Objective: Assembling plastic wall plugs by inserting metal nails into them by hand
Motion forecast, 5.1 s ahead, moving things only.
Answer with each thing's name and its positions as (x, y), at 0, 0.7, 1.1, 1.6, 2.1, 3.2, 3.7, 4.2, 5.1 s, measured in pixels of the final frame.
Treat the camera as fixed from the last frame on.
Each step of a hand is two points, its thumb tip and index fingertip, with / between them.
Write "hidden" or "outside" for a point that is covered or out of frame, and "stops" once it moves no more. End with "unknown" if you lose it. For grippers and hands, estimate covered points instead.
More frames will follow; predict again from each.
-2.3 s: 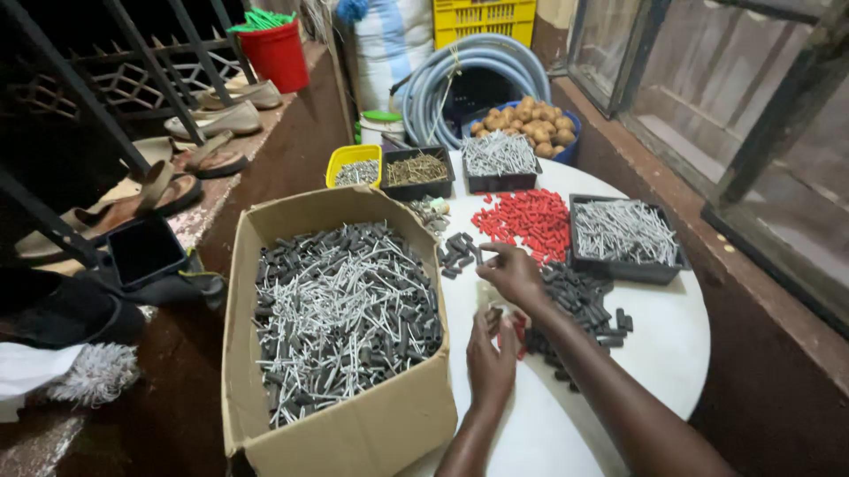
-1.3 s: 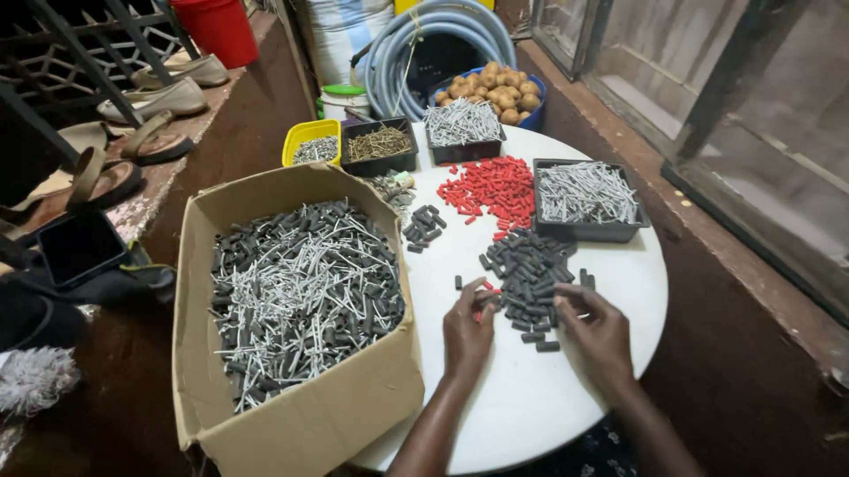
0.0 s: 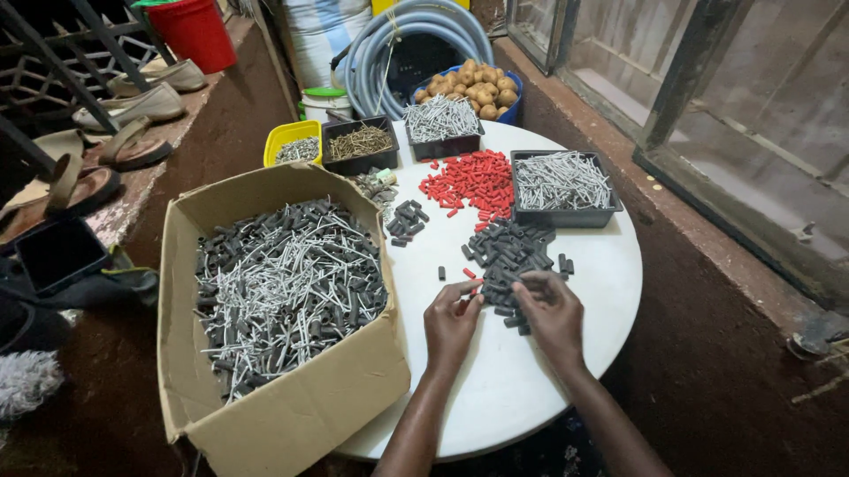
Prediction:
black plastic sleeve: (442, 273) (459, 256) (461, 257) (461, 255) (460, 255) (414, 202) hidden hidden hidden
red plastic plug: (468, 273) (468, 260) (468, 253) hidden hidden hidden hidden hidden hidden
red plastic plug: hidden hidden hidden hidden hidden hidden (476, 283) (475, 281) (470, 239)
left hand: (485, 297)/(482, 280) (448, 261)/(445, 251) (450, 263)/(450, 259) (458, 263)/(458, 262) (452, 261)/(453, 261) (457, 281)/(455, 262) (453, 285)/(445, 261) (473, 289)/(466, 289) (459, 244)/(453, 234)
right hand: (514, 286)/(521, 275) (470, 268)/(477, 267) (467, 261)/(469, 252) (467, 258)/(472, 251) (464, 270)/(463, 248) (417, 212)/(416, 205) (475, 261)/(472, 254) (473, 279)/(478, 273) (473, 250)/(476, 243)

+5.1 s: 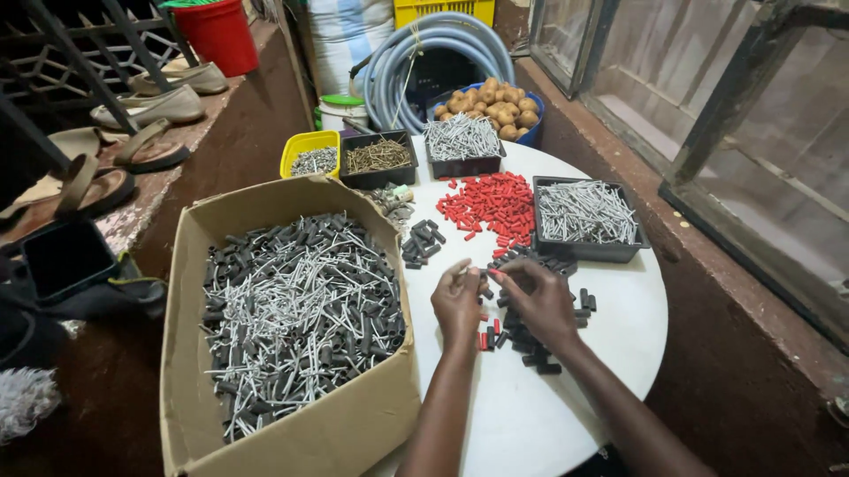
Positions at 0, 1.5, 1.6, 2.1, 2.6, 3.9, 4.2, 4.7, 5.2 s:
black plastic sleeve: (483, 273) (416, 246) hidden hidden hidden hidden hidden hidden hidden
black plastic sleeve: (487, 294) (487, 294) (487, 294) (487, 294) (472, 278) hidden hidden hidden hidden
left hand: (478, 273)/(470, 261) (481, 303)/(469, 297) (469, 301)/(464, 287) (474, 306)/(470, 298) (473, 288)/(469, 280) (479, 301)/(474, 292) (482, 289)/(463, 278) (484, 288)/(467, 274) (477, 295)/(458, 275)
right hand: (491, 281)/(495, 273) (414, 249)/(417, 241) (409, 245)/(412, 240) (478, 250)/(477, 235) (485, 293)/(489, 280) (408, 254)/(417, 246) (417, 247)/(433, 250) (482, 286)/(487, 288) (477, 287)/(480, 289)

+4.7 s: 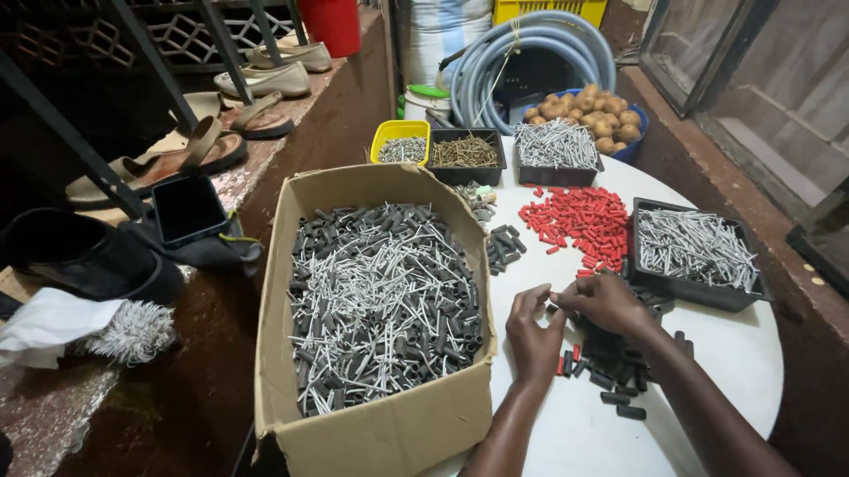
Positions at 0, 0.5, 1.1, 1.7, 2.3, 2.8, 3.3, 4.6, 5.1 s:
red plastic plug: hidden hidden hidden hidden hidden (605, 298) (586, 318) hidden hidden
left hand: (566, 306)/(550, 288) (558, 312)/(542, 287) (555, 314)/(528, 280) (534, 305)/(499, 273) (552, 322)/(555, 300) (580, 310)/(588, 305) (565, 305)/(580, 310) (571, 307)/(580, 303) (542, 298)/(537, 290)
right hand: (559, 303)/(563, 305) (554, 303)/(555, 305) (547, 297)/(549, 304) (491, 259)/(492, 252) (644, 309)/(631, 287) (601, 308)/(610, 285) (595, 325)/(592, 313) (569, 329)/(580, 298) (542, 278)/(554, 256)

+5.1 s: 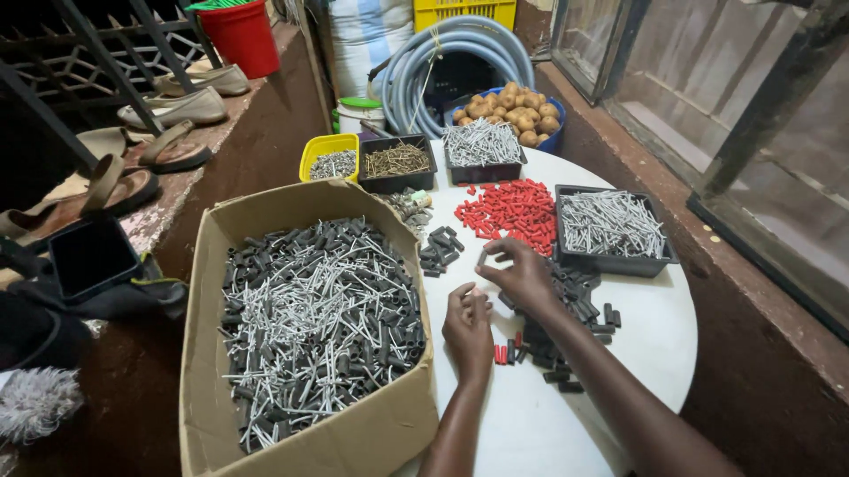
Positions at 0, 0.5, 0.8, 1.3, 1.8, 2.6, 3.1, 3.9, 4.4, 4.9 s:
red plastic plug: (497, 354) (497, 354) (497, 354) (497, 354) (495, 352) (558, 307) (572, 339) (522, 299) (523, 299) hidden
left hand: (478, 291)/(474, 284) (468, 297)/(460, 285) (470, 298)/(461, 284) (469, 297)/(458, 284) (471, 302)/(460, 288) (512, 346)/(502, 337) (514, 352)/(511, 350) (497, 291)/(496, 275) (499, 289)/(500, 281) (506, 290)/(507, 286)
right hand: (477, 272)/(486, 250) (435, 244)/(426, 243) (433, 250)/(427, 242) (506, 304)/(505, 289) (494, 369)/(499, 347) (564, 317)/(554, 298) (570, 353)/(578, 331) (526, 310)/(528, 294) stops

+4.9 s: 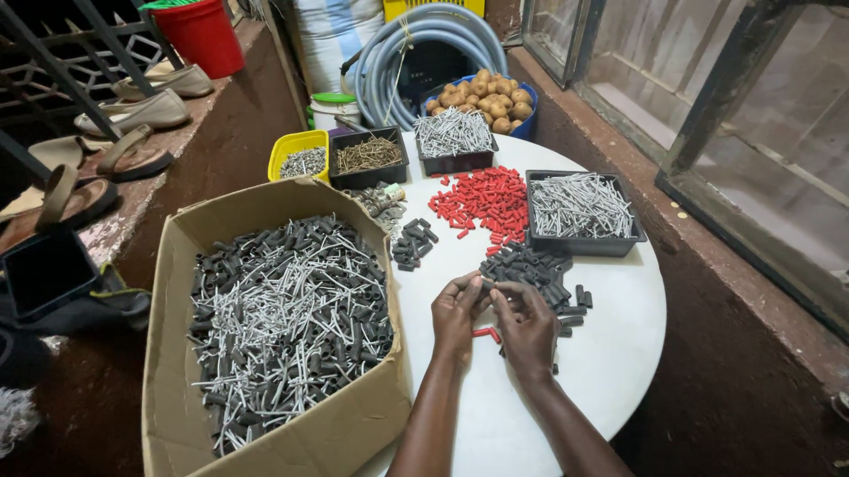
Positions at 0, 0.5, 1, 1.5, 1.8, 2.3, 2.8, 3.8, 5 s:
black plastic sleeve: (486, 284) (483, 280) (436, 259) (427, 252) hidden hidden hidden hidden hidden
red plastic plug: (480, 333) (480, 333) (480, 333) (480, 333) (480, 333) (480, 333) (484, 319) (492, 289) hidden
left hand: (477, 279)/(479, 275) (474, 275)/(474, 270) (435, 288)/(414, 278) (441, 289)/(415, 277) (442, 287)/(426, 275) (466, 297)/(472, 286) (480, 314)/(488, 281) (473, 286)/(487, 284) (453, 284)/(444, 274)
right hand: (495, 294)/(499, 282) (484, 291)/(489, 279) (448, 266)/(448, 257) (429, 263)/(425, 255) (466, 250)/(461, 235) (483, 348)/(479, 331) (531, 301)/(533, 293) (500, 294)/(498, 285) (453, 285)/(464, 273)

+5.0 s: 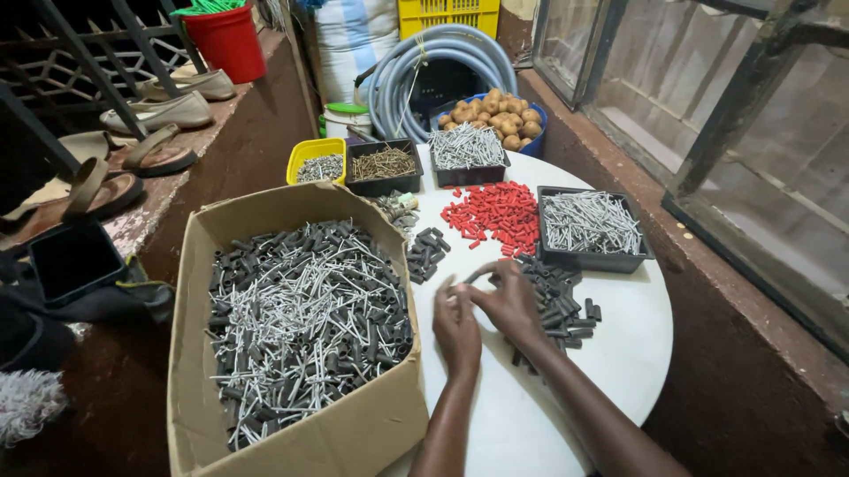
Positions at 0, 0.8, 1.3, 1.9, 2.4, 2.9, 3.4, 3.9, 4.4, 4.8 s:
black plastic sleeve: hidden hidden (453, 283) (435, 261) hidden hidden hidden hidden hidden hidden
small bunch of red plastic plugs: hidden hidden hidden hidden hidden hidden hidden (479, 218) (488, 252) (489, 315)
left hand: (463, 287)/(453, 277) (438, 287)/(421, 281) (461, 296)/(443, 277) (457, 307)/(426, 275) (460, 297)/(428, 270) (460, 297)/(430, 266) (462, 295)/(433, 266) (463, 295)/(435, 267) (450, 277)/(434, 267) (449, 277)/(448, 270)
right hand: (463, 288)/(473, 277) (429, 262)/(437, 240) (477, 241)/(475, 238) (435, 285)/(436, 273) (450, 248)/(449, 254) (435, 214)/(444, 209) (467, 209)/(472, 205) (477, 199)/(477, 208) (491, 254)/(488, 254) (489, 321)/(483, 311)

